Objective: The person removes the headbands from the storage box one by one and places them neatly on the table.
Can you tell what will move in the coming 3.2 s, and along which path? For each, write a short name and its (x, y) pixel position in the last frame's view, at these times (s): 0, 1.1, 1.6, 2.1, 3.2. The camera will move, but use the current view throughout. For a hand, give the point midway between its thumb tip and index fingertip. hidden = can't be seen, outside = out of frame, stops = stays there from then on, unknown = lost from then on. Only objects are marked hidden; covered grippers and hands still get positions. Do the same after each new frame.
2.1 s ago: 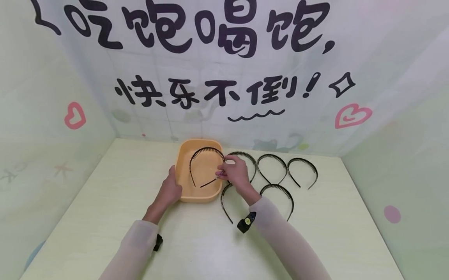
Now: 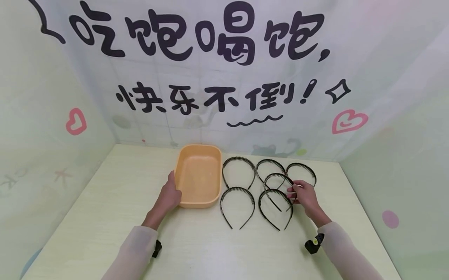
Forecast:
black toothed headband: (279, 191) (302, 201) (308, 205) (309, 208) (308, 209)
right hand: (287, 183) (309, 195) (315, 198) (317, 200) (315, 204)

